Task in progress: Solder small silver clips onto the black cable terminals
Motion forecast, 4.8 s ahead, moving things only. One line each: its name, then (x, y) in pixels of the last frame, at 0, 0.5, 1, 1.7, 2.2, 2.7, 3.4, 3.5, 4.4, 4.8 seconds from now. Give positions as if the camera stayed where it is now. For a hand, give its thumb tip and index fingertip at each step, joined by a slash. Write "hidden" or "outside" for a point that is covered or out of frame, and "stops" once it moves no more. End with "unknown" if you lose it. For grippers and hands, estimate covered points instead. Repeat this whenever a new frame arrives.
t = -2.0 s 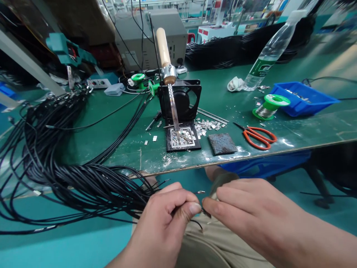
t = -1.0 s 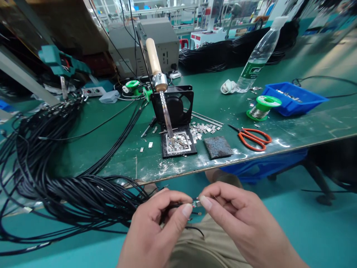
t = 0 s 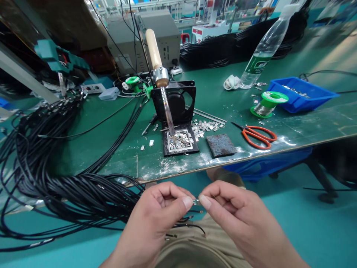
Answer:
black cable with silver clip end: (196, 201) (194, 198) (194, 198) (198, 198) (195, 197) (194, 195) (193, 192) (192, 188) (182, 164) (181, 161)
left hand: (196, 196)/(189, 209) (194, 193)/(185, 205) (198, 191)/(195, 203) (195, 195)/(194, 208) (196, 191)/(190, 204) (195, 190)/(187, 204) (194, 188)/(186, 200) (190, 183)/(184, 195) (181, 160)/(179, 170) (181, 157)/(178, 167)
right hand: (197, 197)/(200, 213) (195, 193)/(198, 209) (200, 196)/(191, 199) (208, 183)/(207, 194) (198, 190)/(202, 208) (197, 189)/(199, 206) (200, 189)/(199, 190) (209, 182)/(206, 183) (191, 169)/(187, 172) (190, 167)/(186, 170)

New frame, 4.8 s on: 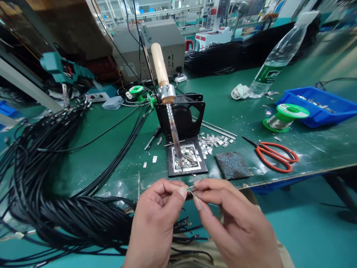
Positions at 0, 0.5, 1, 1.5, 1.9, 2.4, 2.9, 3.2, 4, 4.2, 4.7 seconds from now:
black cable with silver clip end: (190, 190) (186, 181) (185, 175) stops
short piece of solder wire: (194, 194) (190, 186) (189, 180) (188, 177) stops
left hand: (189, 185)/(186, 195) (186, 175)/(181, 188) (185, 171)/(179, 183) (184, 169)/(179, 180) (184, 169)/(180, 179) (183, 169)/(180, 179) (184, 169)/(180, 179) (184, 169)/(180, 179) (185, 171)/(180, 181) (184, 171)/(179, 181) (185, 168)/(177, 181)
right hand: (201, 200)/(196, 204) (196, 189)/(191, 194) (194, 183)/(190, 186) (194, 180)/(188, 185) stops

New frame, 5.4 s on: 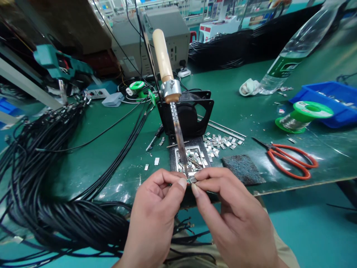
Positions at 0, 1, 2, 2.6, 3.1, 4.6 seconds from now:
black cable with silver clip end: (190, 181) (189, 180) (195, 217) outside outside hidden
dark grey square cleaning pad: (244, 169) (244, 169) (244, 169) (244, 169) (244, 169) (216, 214)
short piece of solder wire: (194, 185) (192, 184) (203, 212) (200, 259) (201, 265) hidden
left hand: (188, 177)/(185, 188) (190, 177)/(186, 187) (194, 213)/(188, 232) outside outside outside/(192, 241)
right hand: (201, 186)/(196, 194) (200, 185)/(194, 192) (211, 211)/(209, 222) (203, 266)/outside outside (241, 216)/(236, 219)

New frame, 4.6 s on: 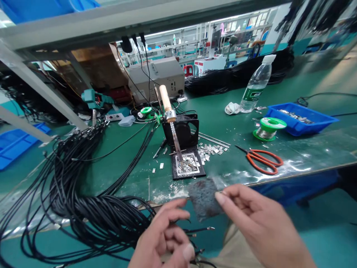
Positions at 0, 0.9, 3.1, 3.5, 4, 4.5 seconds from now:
black cable with silver clip end: hidden hidden (233, 258) (225, 238) (236, 239) (236, 246)
dark grey square cleaning pad: (205, 198) (185, 188) (223, 172) stops
left hand: (188, 248)/(189, 220) (187, 217)/(179, 185) outside/(209, 266) (217, 247)/(210, 259) (224, 242)/(220, 262) (221, 251)/(232, 259)
right hand: (220, 194)/(221, 203) (195, 186)/(197, 195) (255, 232)/(239, 239) (238, 230)/(235, 251) (243, 229)/(247, 256) (241, 235)/(242, 256)

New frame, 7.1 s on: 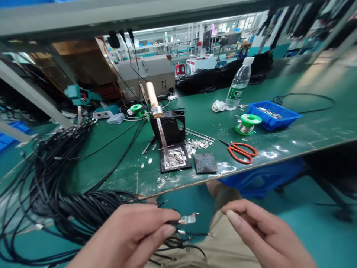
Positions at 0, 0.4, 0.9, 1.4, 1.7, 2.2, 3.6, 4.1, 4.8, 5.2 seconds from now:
black cable with silver clip end: (186, 220) (192, 217) (193, 217) (191, 215) (183, 208) (176, 196) (174, 180) (173, 178) (172, 171) (171, 168)
left hand: (175, 229)/(185, 231) (184, 225)/(189, 234) (187, 225)/(192, 222) (187, 218)/(191, 225) (181, 205)/(178, 214) (175, 193)/(171, 201) (170, 179)/(168, 189) (173, 173)/(169, 185) (172, 171)/(167, 180) (172, 165)/(166, 176)
right hand: (228, 209)/(223, 223) (203, 213)/(202, 226) (197, 209)/(199, 227) (195, 208)/(198, 227) (186, 201)/(190, 219) (182, 190)/(184, 198) unknown

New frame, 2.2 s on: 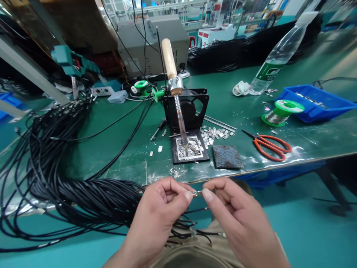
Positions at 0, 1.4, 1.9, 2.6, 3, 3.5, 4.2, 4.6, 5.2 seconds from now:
black cable with silver clip end: (195, 194) (191, 174) (191, 172) (190, 164) (188, 160) (188, 159) stops
short piece of solder wire: hidden hidden hidden (197, 169) (196, 165) (194, 163) stops
left hand: (195, 192)/(190, 201) (186, 173)/(183, 184) (192, 167)/(185, 179) (190, 164)/(183, 175) (191, 158)/(182, 169) (189, 155)/(181, 168) (189, 154)/(178, 168) stops

